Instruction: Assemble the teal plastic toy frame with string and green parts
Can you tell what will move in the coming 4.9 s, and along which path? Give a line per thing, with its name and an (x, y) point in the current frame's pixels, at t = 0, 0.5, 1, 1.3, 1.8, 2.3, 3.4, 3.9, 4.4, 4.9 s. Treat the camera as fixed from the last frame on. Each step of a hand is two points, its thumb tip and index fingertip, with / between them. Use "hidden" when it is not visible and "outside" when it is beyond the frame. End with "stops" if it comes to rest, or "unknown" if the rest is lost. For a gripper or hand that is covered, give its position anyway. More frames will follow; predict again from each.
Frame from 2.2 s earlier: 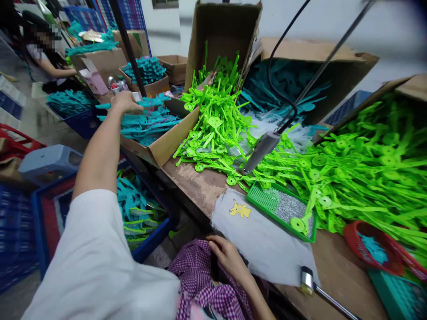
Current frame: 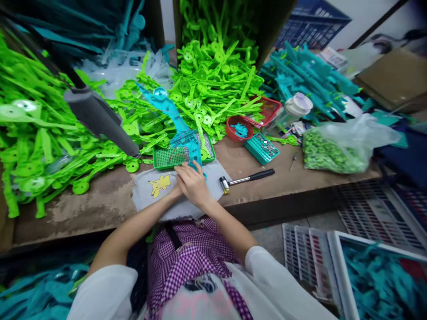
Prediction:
teal plastic bow frame: (183, 138) (186, 137) (187, 139) (186, 139) (188, 139) (187, 140) (186, 141) (186, 142) (201, 182) (210, 166)
left hand: (204, 172)/(199, 163) (205, 177)/(195, 167) (206, 178)/(196, 167) (206, 179)/(195, 167) (206, 179)/(195, 168) (204, 179)/(195, 167) (204, 180)/(195, 167) (203, 186)/(192, 163) (201, 241)/(200, 211) (190, 200)/(198, 193)
right hand: (176, 166)/(179, 160) (265, 148)/(263, 148) (220, 160)/(216, 159) (199, 161)/(196, 163) (199, 163)/(192, 161) (262, 141)/(260, 142) (195, 164)/(192, 163) (219, 185)/(219, 171) (205, 188)/(197, 180) (220, 164)/(218, 169)

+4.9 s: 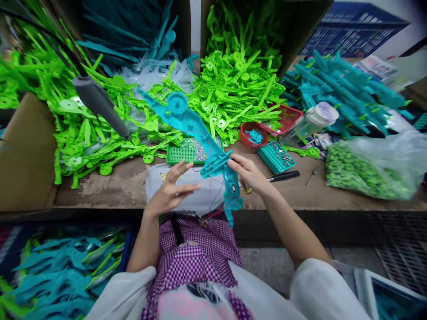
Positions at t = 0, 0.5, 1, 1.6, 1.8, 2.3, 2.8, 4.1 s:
teal plastic bow frame: (216, 164) (205, 184) (191, 185) (192, 185) stops
thin purple string: (212, 194) (203, 171) (202, 202) (181, 202) (219, 176) (237, 185) hidden hidden
left hand: (193, 192)/(201, 187) (174, 184)/(176, 178) (149, 184)/(151, 185) (145, 204)/(145, 202) (155, 203)/(156, 202) (165, 227)/(166, 218) (198, 191)/(201, 190) (185, 177)/(179, 171)
right hand: (225, 162)/(224, 168) (209, 178)/(203, 179) (195, 178)/(192, 176) (228, 189)/(227, 189) (241, 174)/(238, 177) (287, 156)/(283, 161) (200, 194)/(192, 176) (206, 188)/(206, 192)

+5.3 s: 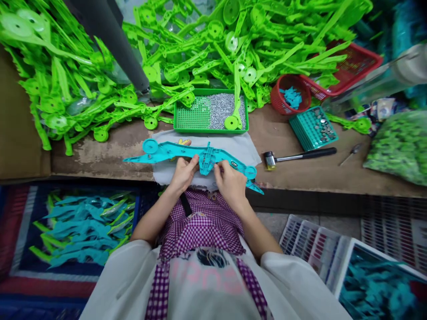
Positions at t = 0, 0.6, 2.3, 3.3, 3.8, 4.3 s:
teal plastic bow frame: (207, 157) (204, 157) (203, 158) (197, 155) (198, 154) (205, 153)
thin purple string: hidden hidden hidden (188, 149) (170, 155) (176, 154)
left hand: (200, 153)/(191, 139) (199, 157)/(197, 157) (205, 153)/(198, 152) (187, 148)/(185, 152) (139, 154)/(138, 156) (138, 148)/(138, 155)
right hand: (215, 166)/(216, 169) (211, 164)/(211, 163) (209, 157)/(206, 155) (210, 162)/(202, 163) (209, 170)/(205, 155) (215, 145)/(215, 148)

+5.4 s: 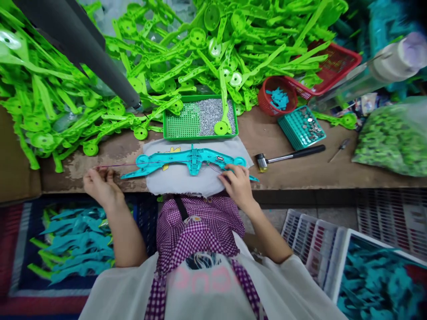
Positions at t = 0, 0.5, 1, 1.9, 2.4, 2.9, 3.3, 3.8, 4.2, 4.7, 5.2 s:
teal plastic bow frame: (194, 159) (191, 161) (189, 158) (198, 161) (198, 164) (192, 166) (190, 170) (190, 170) (196, 169) (197, 171) (199, 167)
green plastic arm with disc: (108, 140) (108, 140) (108, 140) (108, 140) (108, 140) (119, 141) (106, 143) (118, 150) (137, 154) (131, 155) (132, 151)
left hand: (92, 166)/(96, 174) (99, 155)/(104, 162) (115, 158)/(114, 163) (109, 172)/(113, 169) (96, 155)/(89, 147) (115, 159)/(106, 156) (110, 163)/(105, 162) (126, 172)/(112, 168) (147, 172)/(137, 168) (143, 174)/(135, 168) (153, 172)/(137, 164)
right hand: (219, 177)/(220, 176) (208, 127)/(214, 130) (202, 169)/(199, 152) (216, 167)/(211, 156) (216, 170)/(213, 159) (159, 177)/(157, 173) (156, 163)/(156, 165) (179, 134)/(184, 125) (147, 166)/(144, 158) (150, 152)/(154, 155) (167, 130)/(172, 112)

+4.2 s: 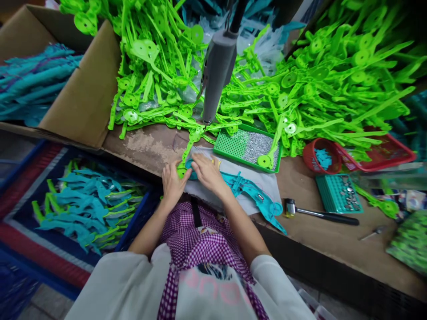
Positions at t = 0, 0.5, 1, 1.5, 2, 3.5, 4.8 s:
teal plastic bow frame: (236, 184) (235, 185) (236, 184) (237, 184) (232, 178) (227, 179) (225, 173)
green plastic arm with disc: (187, 149) (183, 148) (185, 146) (199, 144) (177, 150) (170, 151) (168, 145)
green plastic arm with disc: (275, 140) (275, 140) (275, 140) (275, 140) (275, 140) (275, 140) (272, 129)
left hand: (189, 168)/(181, 161) (185, 168)/(179, 160) (193, 170)/(183, 157) (198, 170)/(190, 157) (190, 177)/(178, 161) (178, 176)/(177, 166) unknown
right hand: (193, 163)/(190, 155) (200, 153)/(199, 156) (226, 142)/(235, 130) (199, 161)/(195, 157) (188, 161)/(186, 164) (240, 176)/(235, 169) (266, 129)/(257, 133)

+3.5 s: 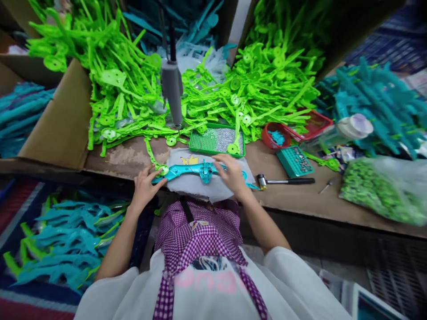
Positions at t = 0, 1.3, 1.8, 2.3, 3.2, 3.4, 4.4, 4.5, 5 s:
green plastic arm with disc: (237, 132) (232, 123) (209, 125) stops
green plastic arm with disc: hidden hidden hidden hidden (277, 115) (276, 118) (236, 106) (227, 111) (230, 116)
right hand: (214, 163)/(209, 160) (226, 124)/(222, 129) (268, 128)/(263, 127) (258, 179)/(256, 177) (270, 116)/(267, 114) (267, 121)/(264, 119) (228, 111)/(221, 112) (228, 109)/(223, 106) (254, 117)/(255, 112)

